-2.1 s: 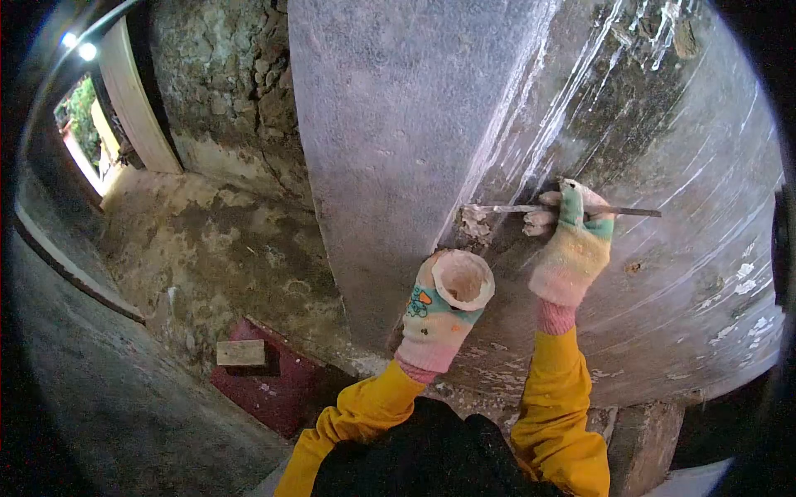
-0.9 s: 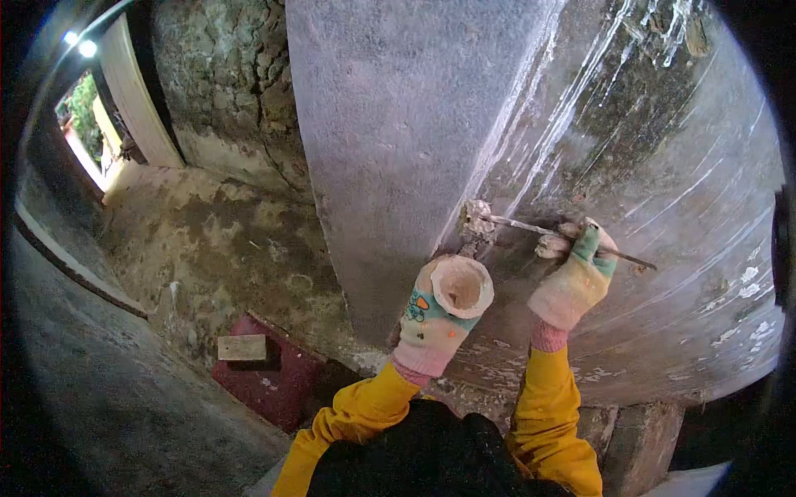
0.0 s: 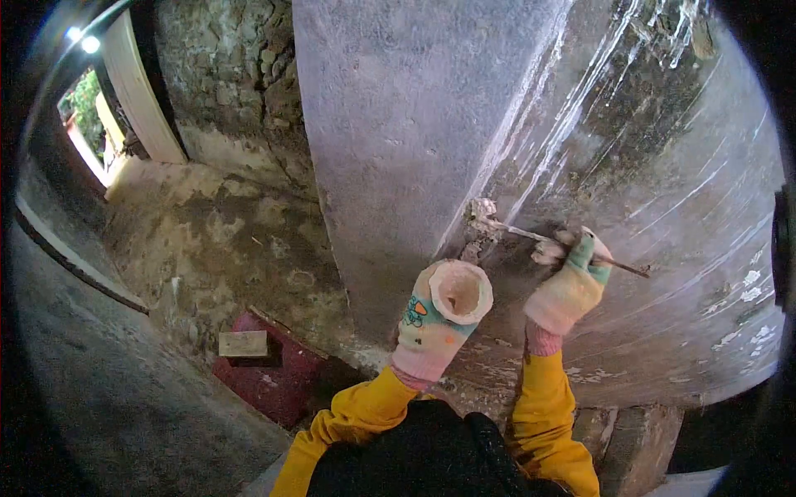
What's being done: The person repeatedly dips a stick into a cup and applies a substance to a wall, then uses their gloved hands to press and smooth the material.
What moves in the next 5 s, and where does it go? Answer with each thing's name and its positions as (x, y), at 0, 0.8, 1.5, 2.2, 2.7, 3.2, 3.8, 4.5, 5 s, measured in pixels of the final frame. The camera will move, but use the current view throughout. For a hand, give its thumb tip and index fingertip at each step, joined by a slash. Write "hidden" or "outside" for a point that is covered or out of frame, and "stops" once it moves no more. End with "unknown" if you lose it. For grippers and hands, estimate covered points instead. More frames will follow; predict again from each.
thin flat stick: (562, 246) (561, 236) (568, 245) (570, 232) (574, 231) (576, 230) (572, 223) (579, 237) (567, 241)
right hand: (584, 237)/(582, 232) (582, 226)/(580, 224) (583, 229)/(582, 225) (582, 217)/(580, 213) (589, 209)/(586, 205) (599, 214)/(595, 208) (595, 209)/(591, 203) (607, 226)/(603, 219) (593, 229)/(589, 226)

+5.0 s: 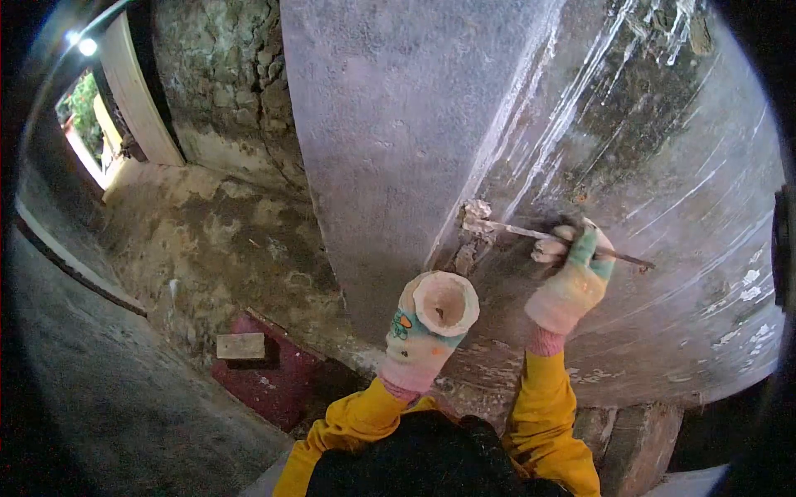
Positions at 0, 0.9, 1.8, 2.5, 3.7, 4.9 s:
thin flat stick: (563, 242) (564, 252) (565, 256) (565, 254) (563, 264) (567, 265)
right hand: (590, 230)/(586, 227) (584, 241)/(581, 236) (586, 246)/(583, 240) (582, 243)/(579, 238) (584, 258)/(582, 252) (588, 257)/(585, 252)

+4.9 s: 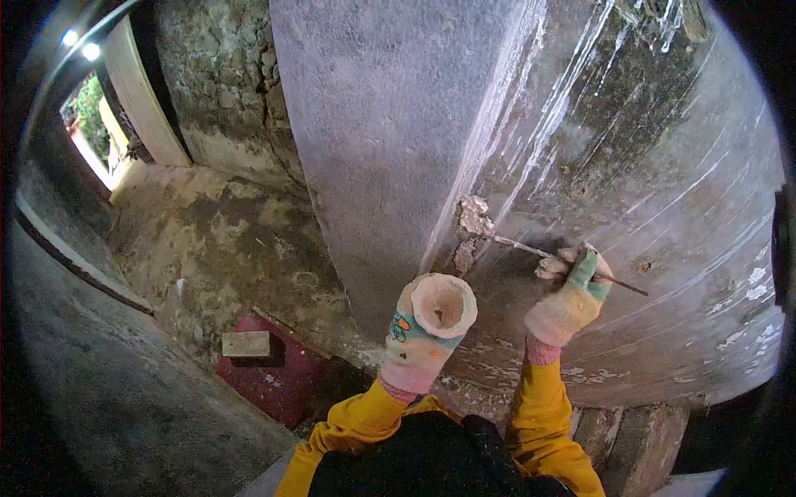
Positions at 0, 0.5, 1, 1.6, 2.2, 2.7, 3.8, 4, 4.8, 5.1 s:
white plaster-coated cup: (444, 306) (443, 307) (444, 308) (446, 305) (452, 305) (447, 308) (431, 307) (425, 308) stops
thin flat stick: (567, 262) (566, 261) (568, 263) (571, 277) (576, 269) (570, 264) (574, 215) (577, 211) (581, 200) (581, 201)
left hand: (467, 315)/(438, 281) (463, 318)/(437, 282) (469, 318)/(443, 282) (467, 313)/(440, 282) (469, 312)/(456, 285) (465, 314)/(441, 289) (447, 319)/(429, 288) (439, 317)/(422, 289) stops
right hand: (589, 254)/(586, 249) (589, 251)/(583, 246) (590, 255)/(586, 249) (597, 278)/(596, 260) (599, 275)/(595, 256) (587, 265)/(583, 247) (565, 207)/(565, 195) (573, 201)/(571, 190) (579, 188)/(575, 174) (584, 186)/(579, 174)

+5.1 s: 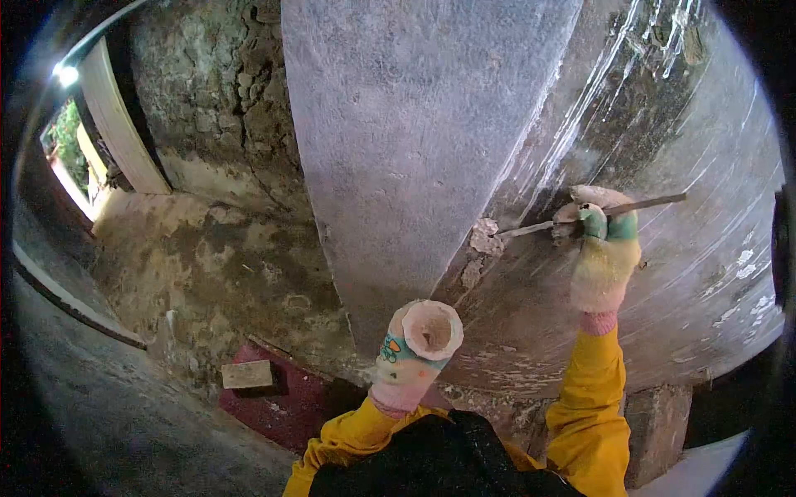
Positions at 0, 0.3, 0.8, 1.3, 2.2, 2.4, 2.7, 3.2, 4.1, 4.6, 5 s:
thin flat stick: (587, 217) (587, 217) (584, 210) (584, 204) (571, 196) (579, 201) (578, 199) (574, 195) (577, 204) (584, 212) (570, 224)
left hand: (446, 333)/(434, 315) (448, 334)/(436, 318) (445, 339)/(430, 314) (444, 336)/(433, 316) (437, 332)/(425, 311) (440, 333)/(430, 311) (437, 330)/(423, 311) (446, 332)/(437, 318) (429, 329)/(420, 309) (438, 334)/(426, 310) (449, 339)/(439, 318)
right hand: (589, 203)/(584, 191) (589, 204)/(584, 192) (581, 199)/(578, 188) (575, 192)/(570, 180) (569, 185)/(564, 172) (567, 188)/(560, 176) (574, 185)/(568, 173) (562, 186)/(558, 174) (569, 194)/(563, 182) (579, 201)/(575, 188) (569, 212)/(564, 200)

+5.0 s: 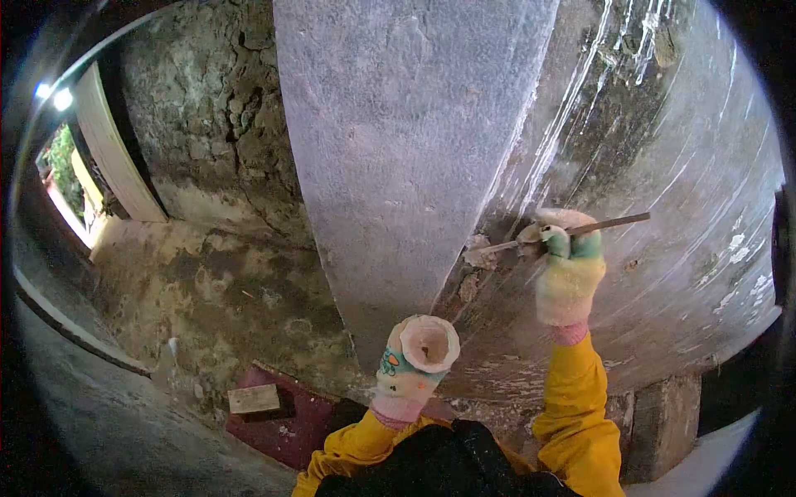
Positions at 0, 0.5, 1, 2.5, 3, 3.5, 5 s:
thin flat stick: (557, 234) (565, 229) (571, 230) (573, 255) (574, 224) (585, 230) (575, 239)
left hand: (451, 351)/(440, 332) (448, 353)/(432, 328) (447, 353)/(427, 325) (448, 355)/(428, 325) (446, 349)/(422, 322) (448, 355)/(432, 324) (445, 348)/(433, 324)
right hand: (555, 223)/(550, 212) (564, 218)/(559, 209) (579, 218)/(574, 208) (581, 243)/(578, 234) (573, 213)/(569, 206) (592, 216)/(583, 207) (580, 229)/(574, 219)

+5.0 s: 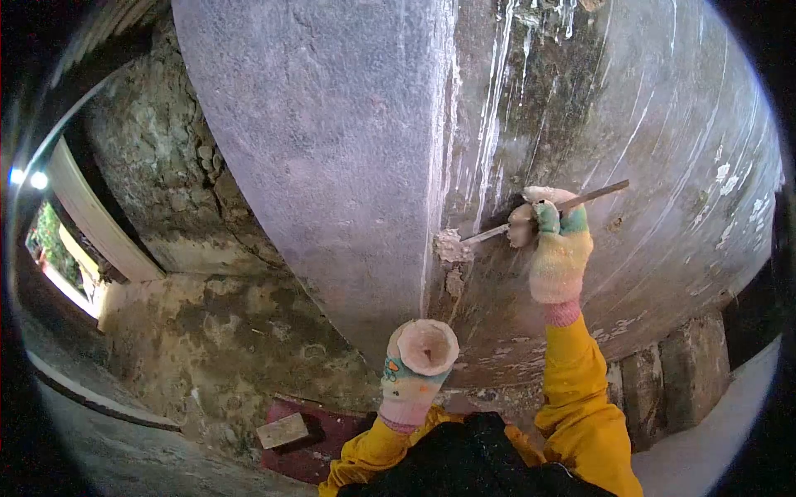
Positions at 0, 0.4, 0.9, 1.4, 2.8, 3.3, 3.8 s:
thin flat stick: (544, 214) (545, 219) (539, 219) (549, 217) (549, 231) (538, 247) (530, 246)
right hand: (546, 202)/(539, 193) (545, 206)/(537, 197) (541, 207)/(534, 198) (551, 203)/(543, 195) (553, 218)/(547, 206) (553, 232)/(545, 222) (535, 238)/(526, 230)

